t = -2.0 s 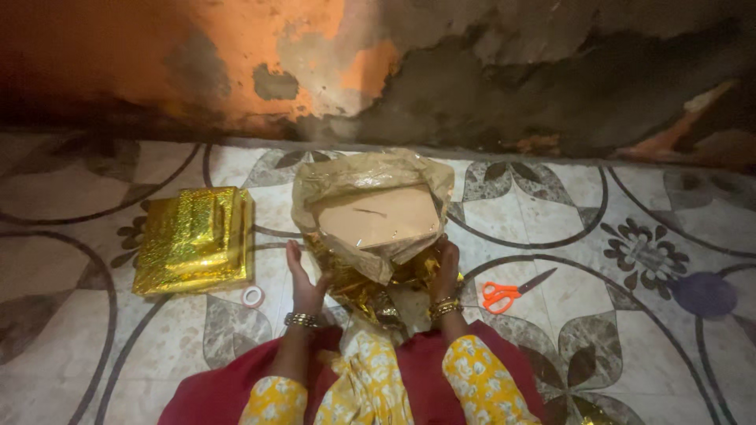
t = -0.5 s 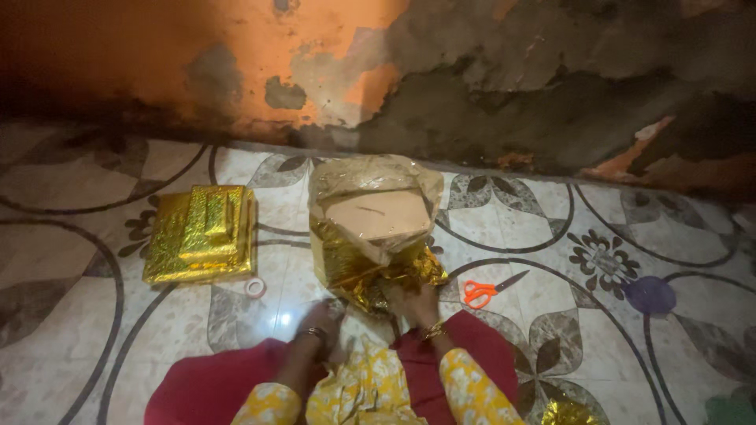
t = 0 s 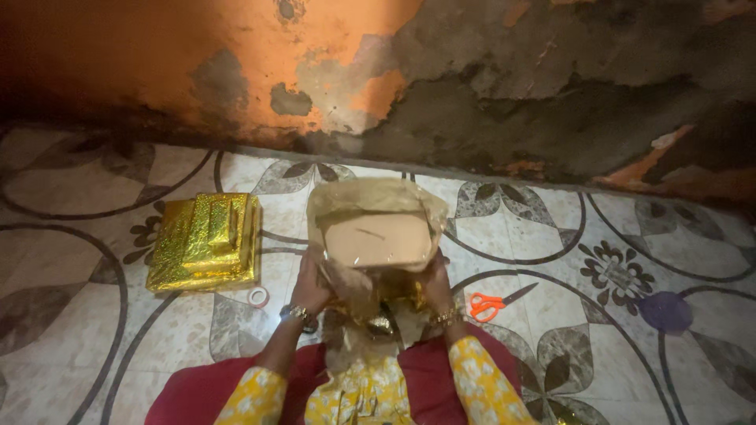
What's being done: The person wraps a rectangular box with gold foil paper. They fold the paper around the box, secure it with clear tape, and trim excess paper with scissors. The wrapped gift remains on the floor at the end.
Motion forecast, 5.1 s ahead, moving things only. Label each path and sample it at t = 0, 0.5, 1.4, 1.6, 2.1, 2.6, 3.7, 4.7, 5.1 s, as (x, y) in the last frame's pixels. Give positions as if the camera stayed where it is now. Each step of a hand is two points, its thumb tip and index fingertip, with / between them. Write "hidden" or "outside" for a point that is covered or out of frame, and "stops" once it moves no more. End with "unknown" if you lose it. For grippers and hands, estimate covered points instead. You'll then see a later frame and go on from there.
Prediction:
gold foil wrapping paper: (376, 274) (380, 274) (379, 279) (374, 296) (378, 290) (378, 280) (378, 294) (377, 279) (375, 281)
rectangular cardboard box: (377, 240) (381, 240) (386, 255) (377, 261) (395, 272) (395, 272) (395, 272) hidden hidden
left hand: (339, 281)/(315, 245) (336, 279)/(305, 235) (348, 261)/(297, 231) (360, 278)/(355, 247) (369, 284)/(377, 263) (379, 255)/(375, 251) (406, 275)/(395, 276) (354, 266)/(342, 259) (346, 253)/(351, 253)
right hand: (415, 268)/(425, 243) (418, 279)/(441, 238) (416, 275)/(444, 243) (407, 279)/(449, 240) (396, 279)/(399, 274) (391, 257)/(394, 256) (407, 298)/(401, 286) (387, 252)/(390, 248) (386, 261)/(392, 251)

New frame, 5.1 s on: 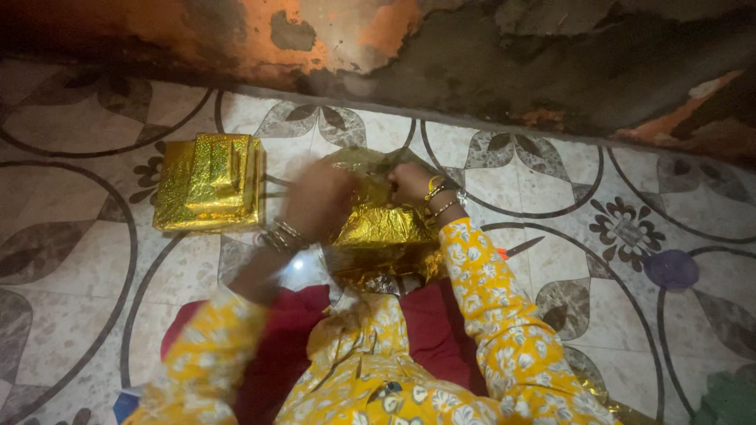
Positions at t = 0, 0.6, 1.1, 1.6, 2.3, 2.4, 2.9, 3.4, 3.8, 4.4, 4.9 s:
gold foil wrapping paper: (380, 222) (382, 196) (384, 194) (390, 208) (395, 203) (394, 204) (394, 206) (395, 205) (397, 205) (398, 207) (392, 203)
left hand: (352, 190)/(357, 191) (389, 232)/(394, 210) (387, 222)/(394, 196) (388, 221)/(393, 197) (390, 227)/(397, 202) (390, 227)/(396, 202) (392, 228)/(398, 204) (392, 229)/(398, 204) (393, 228)/(398, 205) (393, 226)/(398, 203) (386, 224)/(389, 191)
right hand: (392, 204)/(398, 194) (409, 188)/(404, 181) (396, 224)/(400, 193) (443, 223)/(479, 204) (471, 189)/(479, 163) (465, 197)/(461, 169) (477, 169)/(477, 162) (473, 190)/(472, 184) (469, 194)/(468, 183) (446, 217)/(480, 187) (390, 240)/(402, 208)

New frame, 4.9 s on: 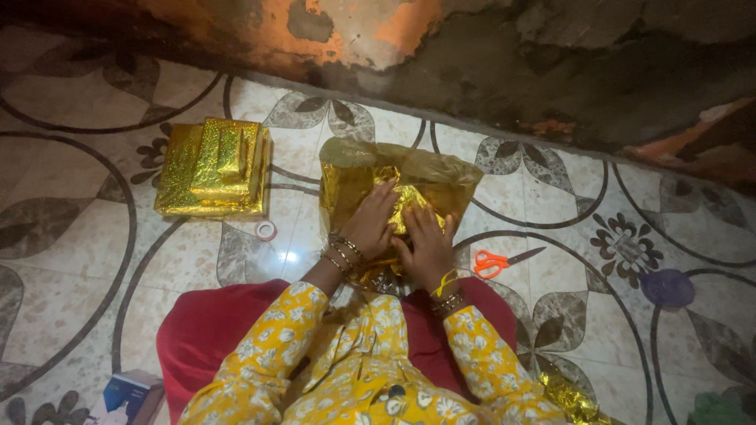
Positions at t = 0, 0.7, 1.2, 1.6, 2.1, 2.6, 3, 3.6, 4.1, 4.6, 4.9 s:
gold foil wrapping paper: (399, 203) (397, 202) (401, 203) (398, 203) (414, 199) (417, 191) (422, 198) (413, 186) (398, 199) (391, 198) (389, 197)
left hand: (392, 224)/(397, 191) (397, 221)/(404, 200) (395, 224)/(405, 202) (393, 227)/(404, 204) (405, 241)/(402, 199) (409, 240)/(398, 211) (406, 226)/(403, 198) (399, 230)/(400, 202) stops
right hand: (394, 240)/(409, 209) (420, 227)/(434, 197) (439, 214)/(445, 208) (486, 162)/(487, 152) (321, 179)/(344, 174) (337, 193)/(340, 155) (361, 193)/(339, 179) (352, 207)/(349, 199) (493, 206)/(519, 183) (432, 211)/(434, 191) (421, 215)/(422, 195)

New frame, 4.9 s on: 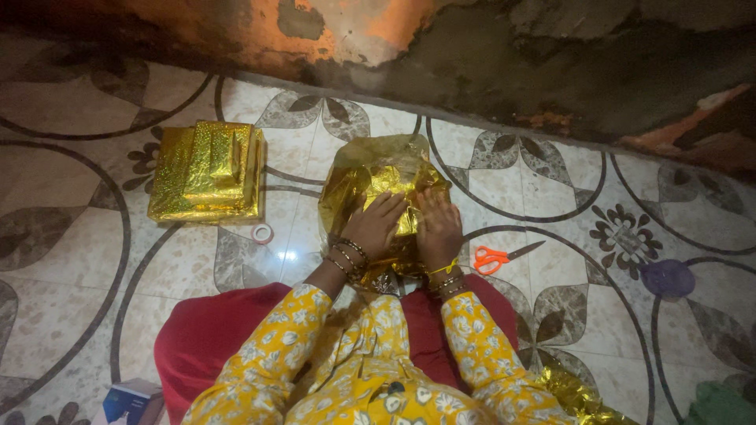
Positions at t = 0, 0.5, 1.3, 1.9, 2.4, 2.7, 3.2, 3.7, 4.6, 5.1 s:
gold foil wrapping paper: (387, 196) (388, 197) (374, 208) (381, 216) (389, 206) stops
left hand: (395, 227)/(404, 202) (396, 224)/(401, 188) (285, 175)/(271, 141) (417, 166)/(431, 147) (414, 129)/(419, 128) (457, 237)/(462, 219) (398, 137)/(399, 98) (368, 188)/(373, 175) (387, 159)/(387, 160) (398, 160)/(405, 143)
right hand: (421, 213)/(420, 193) (401, 222)/(408, 203) (386, 233)/(402, 201) (395, 237)/(406, 203) (387, 232)/(405, 206) (389, 233)/(403, 210) (386, 233)/(404, 201) (386, 234)/(405, 202) (384, 238)/(402, 204) (391, 236)/(400, 203)

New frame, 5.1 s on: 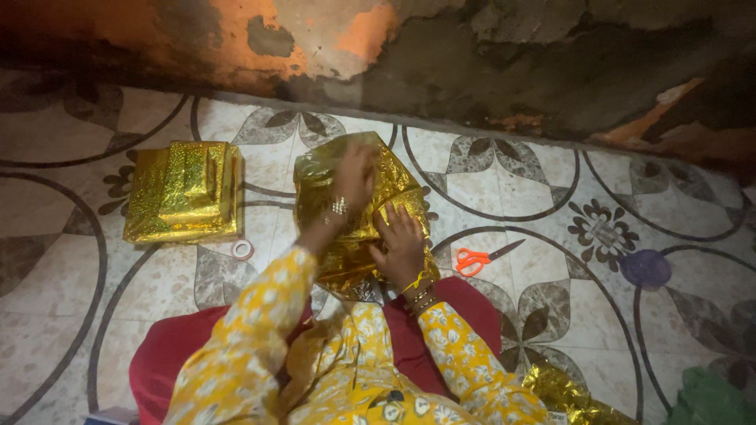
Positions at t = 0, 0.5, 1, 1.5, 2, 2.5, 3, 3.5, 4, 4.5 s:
gold foil wrapping paper: (364, 213) (356, 200) (357, 202) (357, 202) (360, 197) stops
left hand: (372, 172)/(377, 154) (395, 213)/(388, 187) (387, 210)/(383, 182) (372, 207)/(383, 179) (374, 226)/(382, 206) (368, 220)/(372, 196) (369, 202)/(378, 184) (365, 209)/(370, 176) (369, 210)/(374, 178) (377, 206)/(382, 191)
right hand: (371, 246)/(378, 213) (377, 246)/(378, 216) (383, 247)/(385, 229) (371, 250)/(388, 207) (379, 243)/(384, 212) (375, 246)/(382, 211) (371, 247)/(391, 203) (379, 213)/(384, 217) (381, 216)/(382, 205) (364, 237)/(371, 209)

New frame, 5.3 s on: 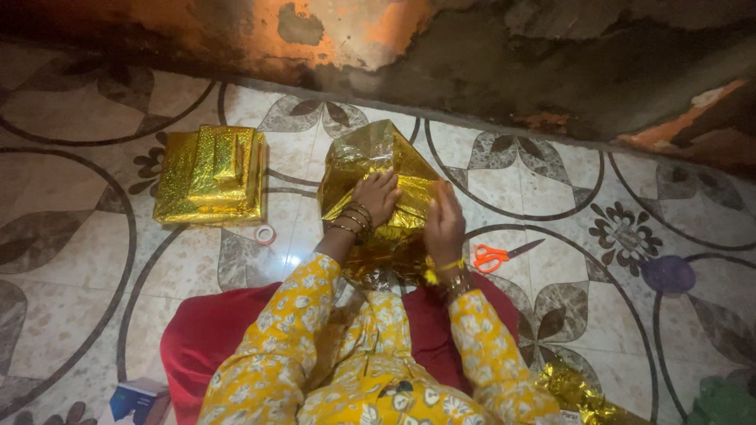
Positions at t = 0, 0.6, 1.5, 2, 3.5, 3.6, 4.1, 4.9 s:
left hand: (397, 193)/(394, 177) (378, 212)/(376, 183) (327, 156)/(329, 145) (342, 120)/(338, 104) (326, 187)/(322, 175) (320, 180)/(321, 170) (348, 163)/(349, 147) (385, 207)/(361, 186)
right hand: (432, 200)/(436, 181) (388, 242)/(395, 190) (377, 247)/(398, 194) (378, 245)/(399, 195) (374, 241)/(396, 192) (374, 240)/(397, 190) (374, 241)/(398, 189) (382, 237)/(399, 188)

